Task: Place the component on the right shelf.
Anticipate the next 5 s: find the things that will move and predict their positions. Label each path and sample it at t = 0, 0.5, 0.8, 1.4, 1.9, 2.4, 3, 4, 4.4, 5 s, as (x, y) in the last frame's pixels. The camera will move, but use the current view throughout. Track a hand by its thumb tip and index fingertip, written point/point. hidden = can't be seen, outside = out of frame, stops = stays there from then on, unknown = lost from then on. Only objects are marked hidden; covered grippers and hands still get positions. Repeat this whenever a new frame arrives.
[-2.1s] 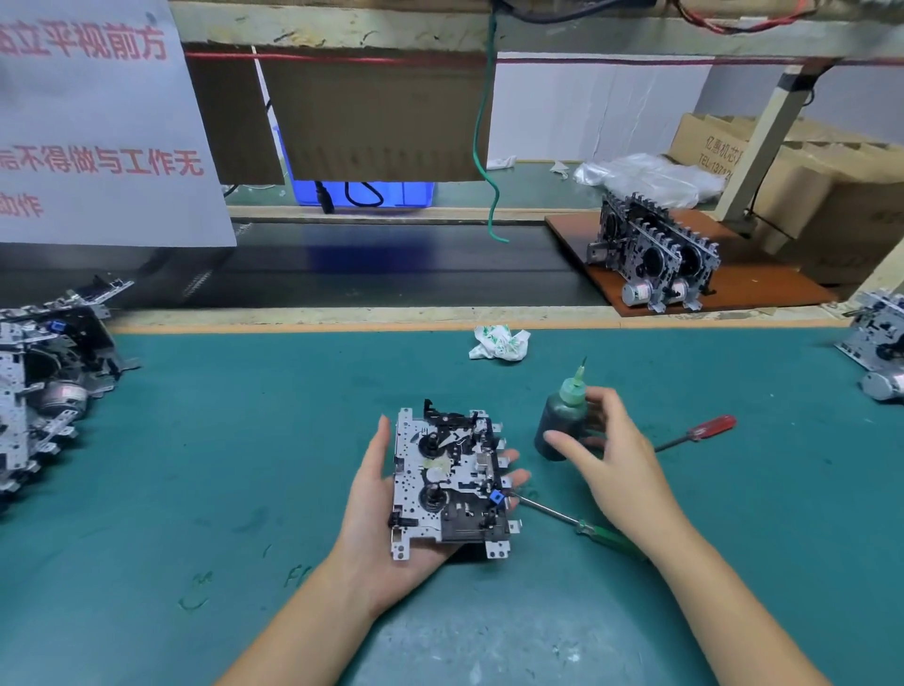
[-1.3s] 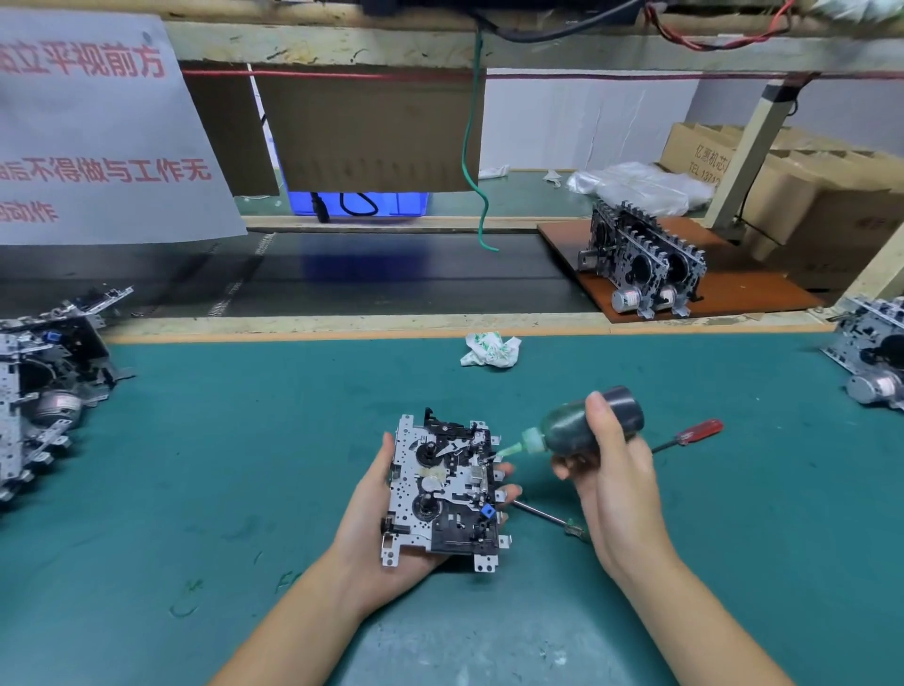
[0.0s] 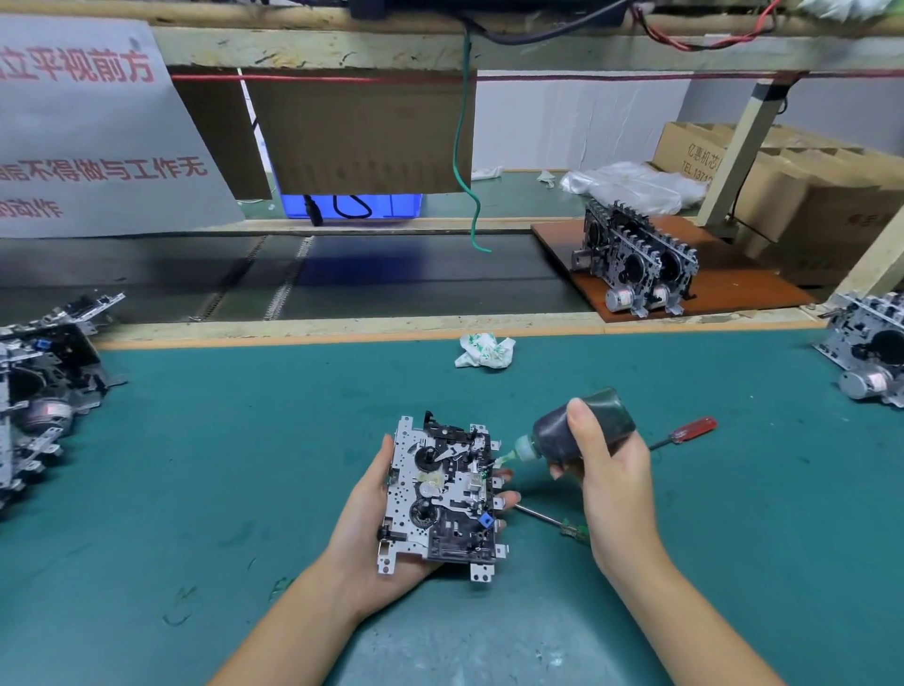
metal cassette mechanism with motor: (442, 496) (444, 497) (451, 517) (497, 563) (497, 562) (500, 570) (496, 565) (502, 567) (495, 580) (484, 595)
dark lubricant bottle with green nozzle: (573, 430) (556, 428) (549, 433) stops
left hand: (399, 431)/(479, 458) (403, 429)/(487, 459) (421, 434)/(501, 482) (452, 581)/(382, 568) (493, 650)/(401, 657) (481, 682)/(392, 658) (477, 663)/(385, 641) outside/(404, 653) outside/(394, 657) (413, 535)/(364, 637)
right hand: (572, 407)/(562, 422) (531, 442)/(562, 408) (579, 446)/(564, 415) (544, 625)/(586, 593) (535, 637)/(595, 612) (528, 633)/(600, 620) (532, 634)/(596, 624) (527, 655)/(598, 622) (536, 653)/(607, 649) (534, 542)/(567, 649)

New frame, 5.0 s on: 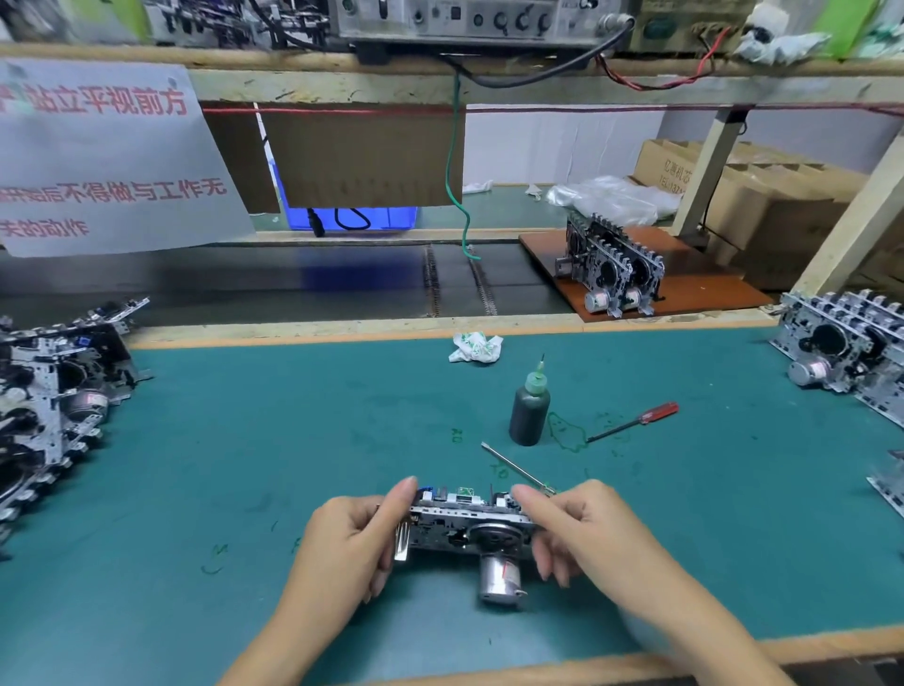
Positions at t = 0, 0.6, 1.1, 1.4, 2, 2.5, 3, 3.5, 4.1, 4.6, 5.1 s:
metal cassette mechanism with motor: (473, 532) (459, 535) (472, 534) (470, 534) (474, 527) (480, 523) (477, 525) (480, 524) (482, 529) (477, 531) (802, 525)
left hand: (416, 485)/(376, 569) (436, 513)/(433, 482) (486, 503)/(501, 489) (482, 498)/(501, 485) (482, 495)/(500, 460) (481, 491)/(498, 456) (484, 493)/(502, 456) (485, 496)/(504, 464) (487, 500)/(509, 472) (458, 496)/(446, 495) (790, 446)/(766, 428)
right hand: (512, 487)/(541, 575) (527, 475)/(530, 489) (496, 547)/(494, 500) (493, 545)/(491, 503) (492, 539)/(490, 497) (525, 553)/(538, 539) (487, 539)/(485, 493) (499, 549)/(496, 482) (524, 556)/(538, 537) (486, 491)/(526, 492) (792, 485)/(863, 531)

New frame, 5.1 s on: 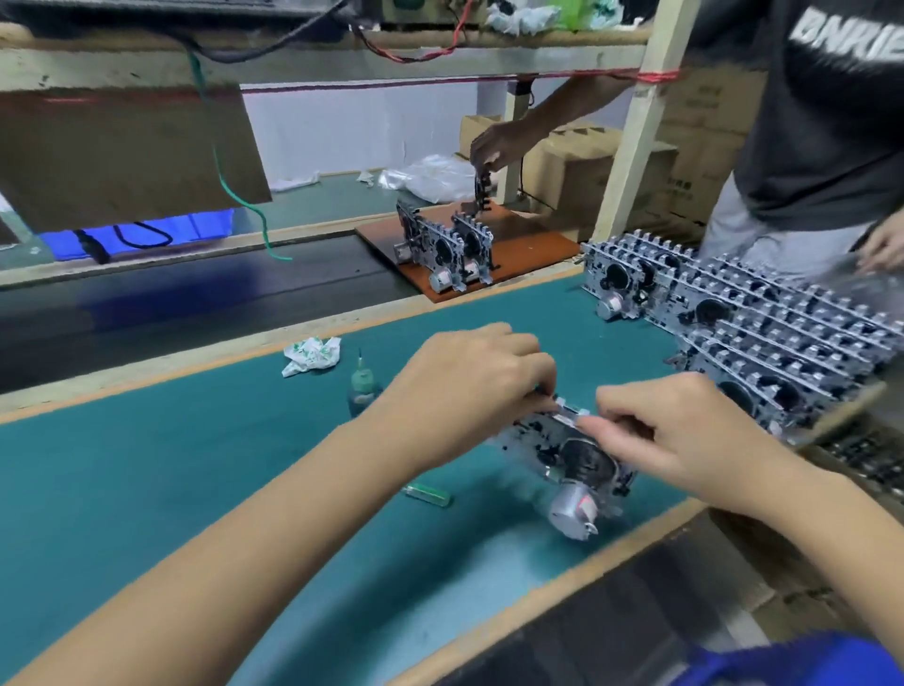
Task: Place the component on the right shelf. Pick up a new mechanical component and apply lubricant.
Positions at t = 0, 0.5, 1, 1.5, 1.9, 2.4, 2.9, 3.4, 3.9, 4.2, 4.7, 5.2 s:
metal cassette mechanism with motor: (568, 460) (707, 425) (645, 421) stops
metal cassette mechanism with motor: hidden hidden hidden hidden outside (126, 552) (292, 553) (297, 551) (313, 546) (311, 550) (312, 532) (247, 508)
left hand: (569, 384)/(555, 371) (678, 400)/(713, 338) (420, 473)/(431, 447) outside outside (99, 581)/(88, 569) (295, 660)/(254, 485) (294, 648)/(237, 473) (312, 649)/(251, 474) (312, 658)/(245, 469) (262, 566)/(226, 459) (171, 451)/(331, 432)
right hand: (575, 419)/(631, 441) (703, 383)/(756, 408) (416, 471)/(445, 475) outside outside (154, 545)/(130, 518) (319, 590)/(333, 559) (374, 501)/(364, 498) (375, 487)/(368, 477) (339, 629)/(304, 452) (327, 595)/(323, 489) (236, 476)/(172, 516)

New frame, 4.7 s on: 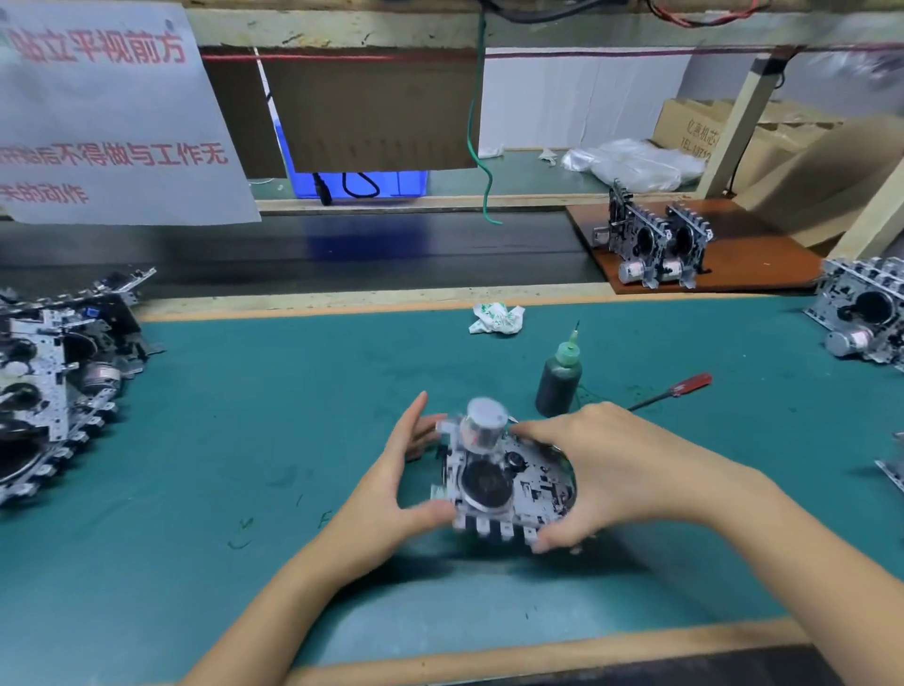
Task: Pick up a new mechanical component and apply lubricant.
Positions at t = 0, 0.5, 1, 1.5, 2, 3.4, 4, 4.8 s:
metal cassette mechanism with motor: (508, 481) (479, 440) (444, 421) (465, 445) (460, 443) (465, 436) (455, 433) (445, 416)
green-handled screwdriver: (573, 461) (573, 461) (572, 454) (571, 446) (573, 486) (613, 461) (574, 469) (566, 414)
left hand: (471, 495)/(435, 392) (416, 372)/(547, 395) (387, 355)/(501, 377) (408, 377)/(506, 417) (420, 381)/(500, 415) (401, 379)/(495, 411) (420, 382)/(500, 403) (381, 370)/(463, 386)
right hand: (523, 542)/(517, 445) (507, 409)/(418, 427) (517, 407)/(508, 439) (544, 423)/(552, 447) (498, 438)/(531, 479) (539, 390)/(558, 448) (510, 428)/(535, 489) (542, 390)/(531, 424)

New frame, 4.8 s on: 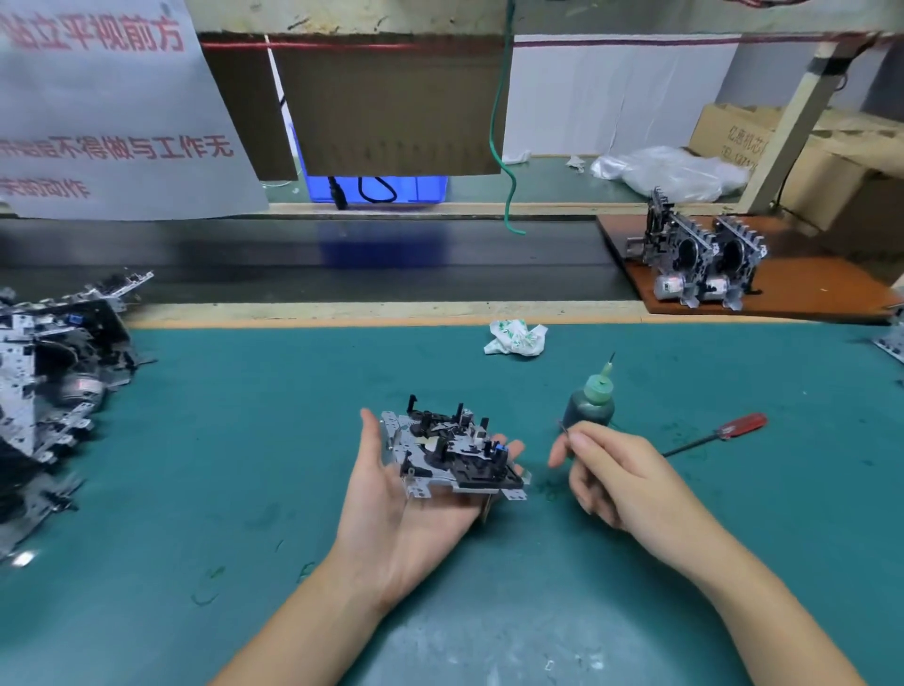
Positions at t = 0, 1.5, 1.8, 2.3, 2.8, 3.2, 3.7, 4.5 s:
metal cassette mechanism with motor: (452, 455) (469, 488) (469, 486) (468, 486) (469, 483) (476, 478) (467, 526) (513, 536)
dark lubricant bottle with green nozzle: (589, 406) (621, 420) (620, 419) (620, 418) (641, 411) (609, 403) (599, 414) (599, 414)
green-handled screwdriver: (600, 474) (630, 543) stops
left hand: (379, 400)/(475, 418) (432, 421)/(518, 453) (432, 419)/(516, 453) (433, 419)/(515, 452) (430, 420)/(512, 452) (412, 407)/(510, 449) (460, 431)/(532, 483) (513, 642)/(428, 598)
right hand: (567, 429)/(553, 471) (616, 389)/(617, 423) (612, 392)/(613, 423) (610, 393)/(602, 418) (637, 390)/(620, 395) (592, 407)/(628, 375) (607, 489)/(566, 423) (553, 585)/(609, 568)

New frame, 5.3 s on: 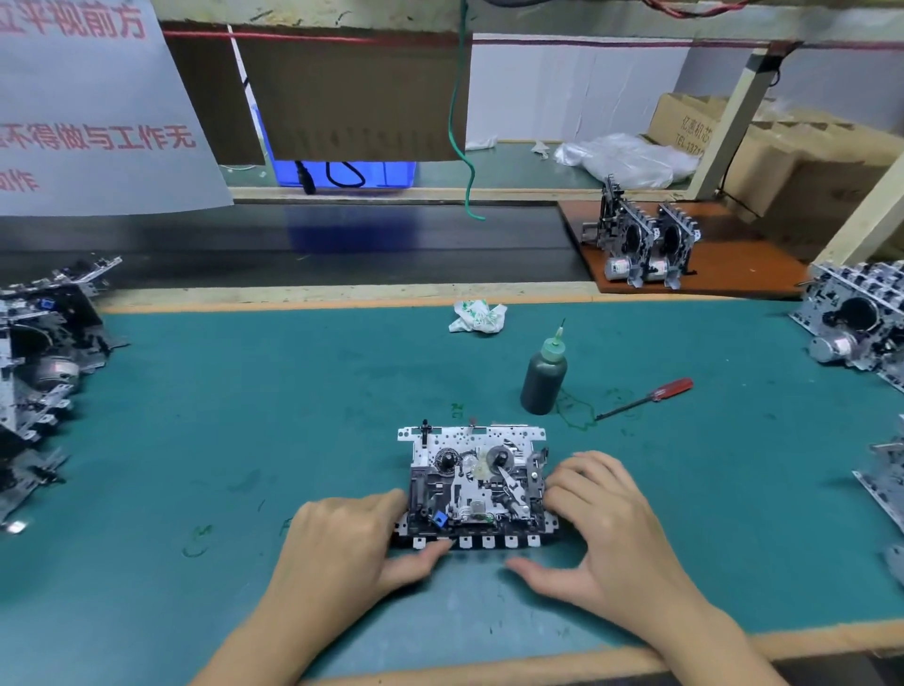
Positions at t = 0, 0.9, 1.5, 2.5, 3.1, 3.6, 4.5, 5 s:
metal cassette mechanism with motor: (475, 484) (482, 485) (482, 493) (477, 495) (447, 504) (464, 500) (471, 498) (461, 503)
left hand: (443, 541)/(376, 547) (466, 573)/(390, 538) (460, 573)/(391, 564) (462, 561)/(376, 548) (377, 457)/(339, 524) (459, 464)/(489, 447) (462, 466)/(501, 449) (454, 487)/(461, 473)
right hand: (504, 541)/(553, 518) (497, 525)/(560, 519) (507, 537)/(560, 509) (508, 523)/(553, 525) (508, 460)/(536, 499) (471, 515)/(473, 472) (510, 529)/(521, 500) (477, 478)/(508, 456)

